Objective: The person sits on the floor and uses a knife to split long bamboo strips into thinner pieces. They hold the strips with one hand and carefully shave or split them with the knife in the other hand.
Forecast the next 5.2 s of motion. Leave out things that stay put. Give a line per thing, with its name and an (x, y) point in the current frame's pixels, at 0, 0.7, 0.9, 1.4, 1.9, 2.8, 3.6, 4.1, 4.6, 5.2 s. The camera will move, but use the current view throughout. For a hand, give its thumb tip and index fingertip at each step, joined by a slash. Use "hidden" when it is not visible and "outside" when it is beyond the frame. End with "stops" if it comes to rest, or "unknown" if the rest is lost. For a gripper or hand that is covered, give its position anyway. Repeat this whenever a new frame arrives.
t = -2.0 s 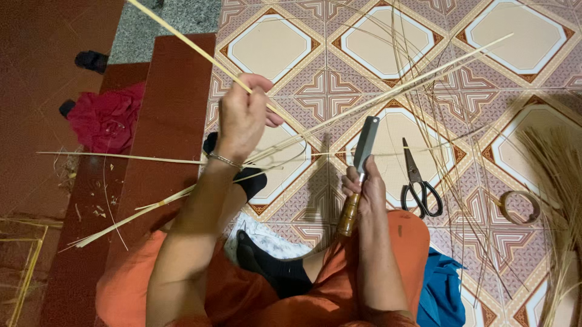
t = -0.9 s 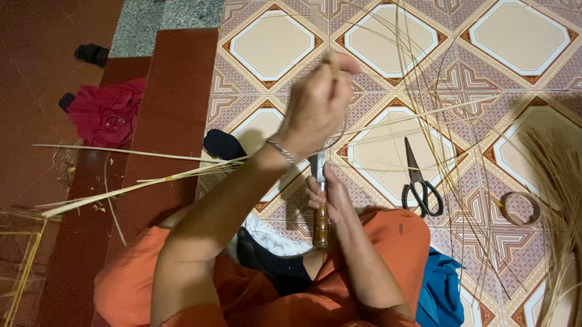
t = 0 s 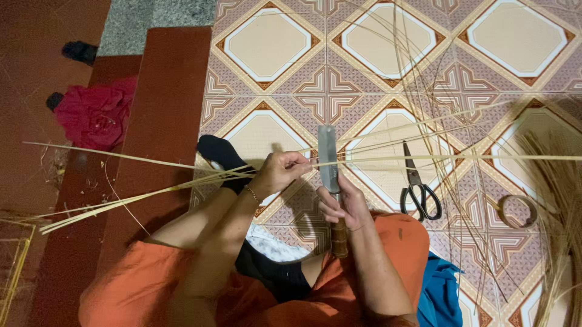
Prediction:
knife with wooden handle: (332, 189) (316, 182) (314, 181) (318, 183) (314, 182) (321, 177) (319, 180) (334, 175) (347, 172) (312, 184)
single thin bamboo strip: (332, 163) (313, 160) (312, 159) (314, 161) (312, 161) (319, 153) (319, 115) (226, 70) (168, 94) (293, 49)
left hand: (308, 168)/(310, 167) (300, 167)/(298, 171) (299, 165)/(298, 168) (297, 168)/(294, 173) (298, 169)/(295, 173) (301, 154)/(296, 142) (324, 116)/(325, 122) (226, 71)/(234, 89) (106, 46)/(129, 63) (294, 43)/(303, 50)
right hand: (341, 171)/(320, 169) (324, 164)/(306, 167) (321, 162)/(304, 164) (326, 163)/(301, 170) (323, 162)/(302, 170) (327, 155)/(313, 162) (323, 155)/(311, 160) (341, 155)/(332, 162) (356, 150)/(348, 171) (319, 162)/(295, 162)

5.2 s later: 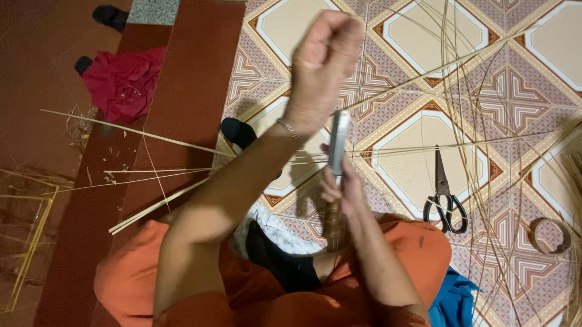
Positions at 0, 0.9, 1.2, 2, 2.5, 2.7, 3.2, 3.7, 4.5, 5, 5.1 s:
knife with wooden handle: (336, 177) (363, 165) (370, 164) (408, 159) (435, 163) (401, 164) (351, 183) (345, 192) (344, 192) (340, 186) (337, 187)
single thin bamboo strip: (350, 32) (367, 137) (374, 139) (415, 135) (441, 139) (404, 141) (362, 158) (358, 165) (358, 164) (356, 157) (357, 155)
bunch of split bamboo strips: (300, 156) (313, 149) (302, 148) (281, 132) (261, 125) (297, 122) stops
left hand: (354, 26)/(360, 34) (316, 146)/(317, 139) (292, 150)/(291, 147) (268, 126)/(272, 125) (242, 113)/(243, 111) (302, 139)/(301, 136) (317, 170)/(317, 168) (320, 174)/(317, 174) (324, 177)/(322, 180) (321, 171)/(317, 169) (330, 160)/(327, 151)
right hand: (346, 155)/(321, 152) (376, 142)/(351, 137) (385, 141)/(363, 135) (427, 141)/(404, 131) (455, 143)/(428, 132) (419, 143)/(391, 136) (360, 164)/(339, 168) (355, 172)/(328, 178) (353, 171)/(330, 181) (348, 166)/(331, 174) (343, 167)/(330, 176)

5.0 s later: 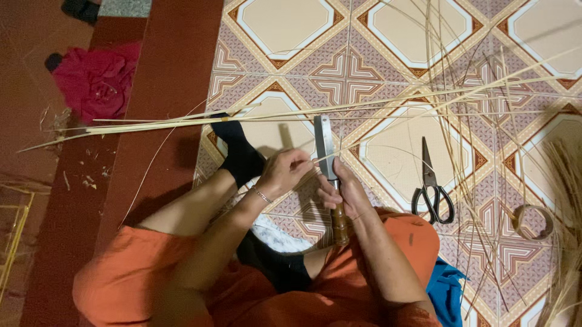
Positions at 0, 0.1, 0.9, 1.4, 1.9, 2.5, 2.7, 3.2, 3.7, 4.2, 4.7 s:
knife with wooden handle: (330, 179) (328, 180) (318, 190) (329, 193) (321, 194) (322, 196) (326, 194) (326, 191) (295, 215) (302, 211) (305, 211)
single thin bamboo strip: (346, 149) (346, 147) (363, 135) (384, 139) (357, 142) (288, 132) (263, 131) (255, 128) (285, 134) (321, 155) (324, 152)
left hand: (311, 165)/(307, 163) (318, 153)/(315, 144) (360, 144)/(354, 142) (382, 142)/(378, 141) (359, 155)/(346, 152) (296, 140)/(299, 148) (270, 135)/(277, 146) (264, 131)/(270, 140) (288, 140)/(293, 141) (324, 164)/(331, 163) (329, 159)/(330, 167)
right hand: (337, 158)/(321, 167) (333, 160)/(319, 170) (315, 174)/(309, 185) (329, 179)/(324, 193) (319, 182)/(319, 198) (322, 177)/(312, 185) (326, 176)/(315, 181) (329, 173)/(317, 181) (291, 199)/(285, 206) (298, 194)/(294, 201) (302, 192)/(297, 202)

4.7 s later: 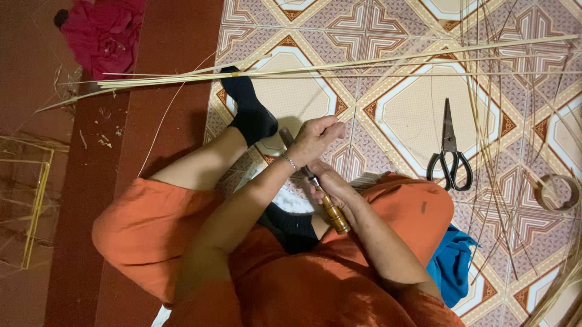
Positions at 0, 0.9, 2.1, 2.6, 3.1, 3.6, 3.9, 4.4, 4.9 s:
knife with wooden handle: (314, 180) (311, 199) (361, 169) (362, 158) (350, 152) (355, 132) (371, 127) (356, 129) (355, 129)
single thin bamboo strip: (336, 118) (325, 78) (320, 119) (315, 125) (336, 114) (329, 121) stops
left hand: (342, 126)/(342, 134) (329, 83)/(331, 93) (245, 111)/(251, 98) (225, 120)/(240, 99) (311, 124)/(315, 105) (299, 130)/(301, 128) (275, 131)/(276, 128) (296, 144)/(300, 128) (304, 127)/(303, 123)
right hand: (310, 161)/(305, 171) (308, 178)/(304, 192) (372, 143)/(363, 132) (374, 136)/(366, 131) (355, 129)/(348, 118) (356, 127)/(353, 117) (375, 119)/(370, 121) (360, 122)/(358, 119) (359, 124)/(357, 121)

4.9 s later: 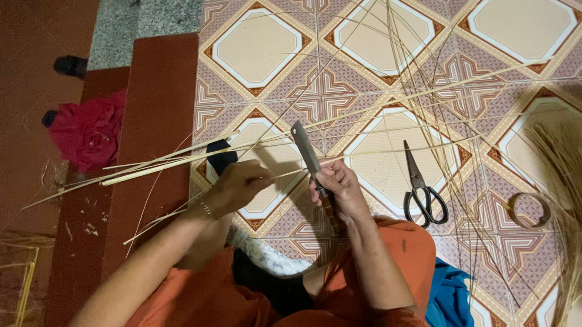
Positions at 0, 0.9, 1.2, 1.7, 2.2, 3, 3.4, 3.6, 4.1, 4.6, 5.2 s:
knife with wooden handle: (316, 177) (312, 181) (307, 182) (321, 174) (340, 168) (340, 171) (331, 178) (339, 174) (324, 184) (351, 172) (380, 163)
single thin bamboo strip: (291, 174) (293, 175) (292, 178) (295, 178) (292, 171) (299, 173) (298, 170) (298, 161) (299, 172) (298, 179) (288, 180)
left hand: (272, 182)/(272, 178) (285, 185)/(287, 177) (288, 178)/(282, 180) (281, 187)/(274, 188) (253, 187)/(251, 187) (272, 186)/(272, 183) (280, 177)/(279, 178) (278, 170)/(281, 171) (285, 168)/(287, 170) (284, 190)/(284, 190) (270, 179)/(277, 184)
right hand: (319, 172)/(317, 170) (315, 176)/(318, 173) (312, 178)/(313, 174) (325, 170)/(326, 167) (341, 164)/(344, 161) (343, 164)/(344, 159) (333, 171)/(324, 156) (339, 167)/(333, 158) (324, 176)/(314, 160) (353, 168)/(342, 157) (385, 161)/(372, 148)

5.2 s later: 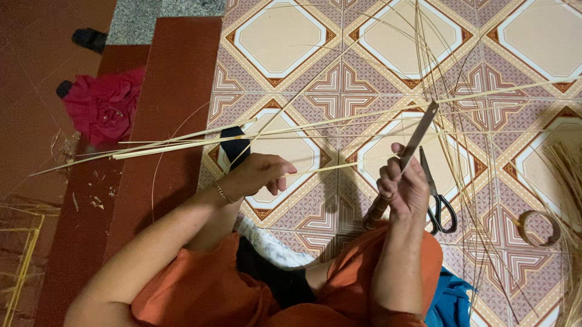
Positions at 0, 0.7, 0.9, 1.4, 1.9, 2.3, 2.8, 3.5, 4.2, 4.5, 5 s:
knife with wooden handle: (401, 164) (340, 176) (345, 172) (364, 168) (326, 176) (330, 177) (347, 171) (371, 165) (332, 174) (350, 169) (389, 166)
left hand: (287, 169)/(293, 176) (304, 180)/(306, 178) (298, 177)/(299, 178) (279, 179)/(278, 183) (299, 174)/(302, 173) (297, 179)/(291, 180) (287, 183)/(283, 186) (274, 185)/(271, 188) (291, 182)/(289, 184) (285, 184)/(282, 188) (277, 183)/(274, 188)
right hand: (407, 163)/(394, 149) (340, 169)/(340, 168) (347, 166)/(347, 165) (367, 159)/(368, 158) (327, 173)/(327, 167) (332, 174)/(333, 167) (349, 168)/(352, 160) (372, 160)/(377, 153) (335, 172)/(336, 171) (352, 165)/(355, 166) (391, 157)/(392, 157)

